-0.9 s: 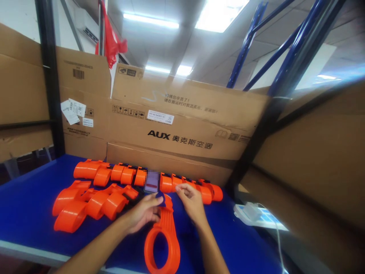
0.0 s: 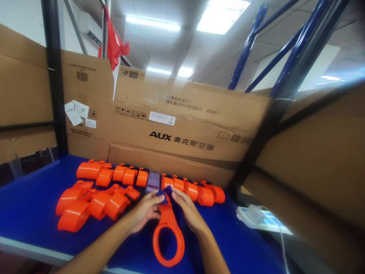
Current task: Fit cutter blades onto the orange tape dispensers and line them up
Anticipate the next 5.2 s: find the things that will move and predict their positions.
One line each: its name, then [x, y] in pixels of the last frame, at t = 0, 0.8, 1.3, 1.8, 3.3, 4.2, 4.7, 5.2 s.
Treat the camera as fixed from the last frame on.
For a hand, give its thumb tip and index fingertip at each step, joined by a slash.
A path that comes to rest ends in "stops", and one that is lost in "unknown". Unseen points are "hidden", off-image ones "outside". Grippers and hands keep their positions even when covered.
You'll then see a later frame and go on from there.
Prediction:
orange tape dispenser: [168, 232] [172, 209] [172, 210] [172, 212] [153, 191] [172, 215] [162, 195] [214, 203]
blue plastic side guard: [169, 191] [169, 194] [168, 193] [169, 194] [165, 193] [172, 199] [155, 184] hidden
left hand: [164, 197]/[165, 191] [162, 193]/[159, 184] [161, 192]/[158, 183] [161, 193]/[158, 183] [159, 190]/[153, 181] [165, 203]/[165, 193] [148, 178]/[150, 189] [169, 205]/[168, 208]
right hand: [173, 193]/[169, 187] [173, 197]/[171, 188] [173, 197]/[171, 189] [172, 198]/[171, 187] [162, 205]/[167, 185] [178, 197]/[168, 193] [169, 210]/[173, 189] [229, 203]/[226, 199]

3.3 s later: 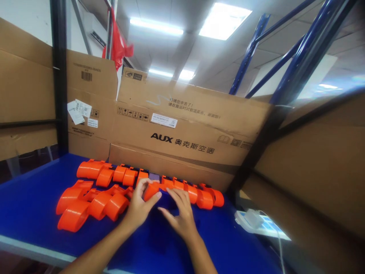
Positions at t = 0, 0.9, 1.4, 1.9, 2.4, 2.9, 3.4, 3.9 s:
orange tape dispenser: [153, 193] [172, 218] [162, 197] [213, 206] [241, 240] [233, 236] stops
blue plastic side guard: [165, 195] [172, 202] [155, 186] hidden hidden hidden hidden hidden
left hand: [159, 192]/[153, 183] [165, 205]/[166, 195] [148, 180]/[150, 191] [169, 208]/[167, 211] [173, 218]/[171, 221] [156, 186]/[157, 195] [152, 184]/[153, 190] [152, 184]/[153, 190]
right hand: [162, 207]/[168, 187] [178, 199]/[168, 195] [169, 212]/[173, 191] [229, 207]/[225, 203] [243, 229]/[253, 252] [236, 228]/[246, 233] [169, 219]/[170, 206] [169, 208]/[166, 199]

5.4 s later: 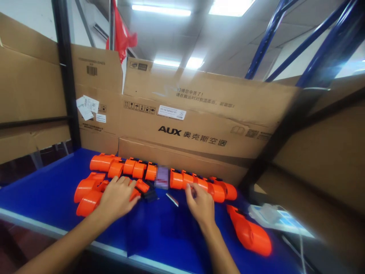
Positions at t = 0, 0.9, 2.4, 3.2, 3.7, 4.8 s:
orange tape dispenser: [131, 193] [161, 180] [155, 192] [163, 197] [164, 198] [165, 200]
metal cutter blade: [172, 199] [172, 199] [171, 198] [181, 173] stops
left hand: [138, 192]/[136, 182] [163, 188]/[161, 177] [159, 170]/[156, 168] [163, 173]/[161, 170] [164, 174]/[163, 171] [165, 176]/[164, 173]
right hand: [187, 185]/[187, 188] [177, 170]/[171, 170] [177, 196]/[176, 198] [185, 176]/[183, 176] [184, 177]/[182, 175] [188, 177]/[185, 175]

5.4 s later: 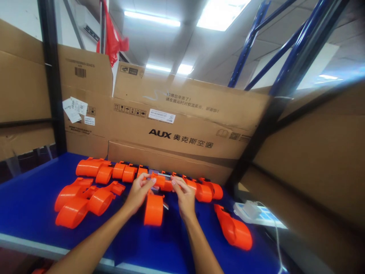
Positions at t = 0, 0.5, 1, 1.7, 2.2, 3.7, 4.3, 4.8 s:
orange tape dispenser: [154, 203] [155, 204] [141, 189] [142, 191] [143, 191] [147, 196] [160, 205] [160, 209]
metal cutter blade: [164, 175] [160, 175] [147, 164] [147, 165] [149, 165] [153, 169] [157, 175] [158, 176]
black plastic blade cover: hidden hidden hidden hidden hidden [162, 186] [169, 178] [164, 180]
left hand: [155, 179]/[154, 178] [156, 179]/[154, 177] [142, 167]/[142, 170] [142, 168]/[142, 170] [144, 168]/[144, 170] [148, 172]/[147, 171] [158, 181]/[155, 175] [162, 187]/[161, 179]
right hand: [172, 182]/[170, 178] [170, 183]/[167, 176] [158, 201]/[156, 196] [140, 222]/[140, 201] [142, 216]/[141, 205] [158, 191]/[157, 180] [173, 183]/[174, 175] [170, 185]/[168, 180]

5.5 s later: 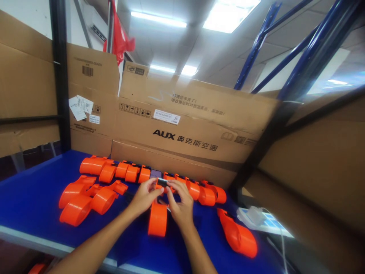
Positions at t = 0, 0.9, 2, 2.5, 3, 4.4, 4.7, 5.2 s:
orange tape dispenser: [159, 212] [157, 210] [157, 212] [157, 212] [158, 213] [160, 224] [162, 227] [156, 227]
blue plastic side guard: hidden hidden [175, 192] [175, 185] [172, 194] [173, 191] [174, 196] [166, 194]
left hand: [165, 190]/[164, 182] [162, 187]/[160, 180] [163, 188]/[161, 181] [164, 188]/[162, 183] [164, 189]/[161, 184] [169, 193]/[167, 178] [171, 203]/[170, 182] [170, 197]/[172, 189]
right hand: [168, 189]/[167, 183] [184, 205]/[183, 201] [171, 192]/[170, 191] [174, 190]/[173, 181] [168, 193]/[172, 198] [182, 189]/[176, 181] [179, 191]/[173, 184] [173, 193]/[174, 191]

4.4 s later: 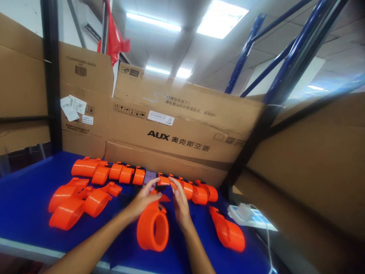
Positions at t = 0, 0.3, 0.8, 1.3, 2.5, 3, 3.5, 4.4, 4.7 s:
orange tape dispenser: [153, 223] [156, 226] [150, 227] [147, 208] [155, 218] [162, 215] [166, 202] [163, 200] [152, 186]
blue plastic side guard: [167, 190] [168, 195] [160, 194] [151, 178] [153, 189] [155, 188] [155, 190] [153, 190] hidden
left hand: [162, 193]/[161, 178] [165, 203]/[164, 182] [163, 197]/[165, 189] [150, 177]/[158, 184] [158, 188]/[166, 189] [157, 190]/[160, 183] [157, 192]/[155, 179] [156, 192]/[155, 177] [156, 195]/[154, 174]
right hand: [176, 189]/[170, 181] [172, 190]/[167, 184] [166, 193]/[167, 190] [171, 212]/[167, 206] [178, 187]/[170, 180] [174, 189]/[172, 179] [171, 193]/[170, 180] [166, 194]/[170, 179] [160, 201]/[165, 183]

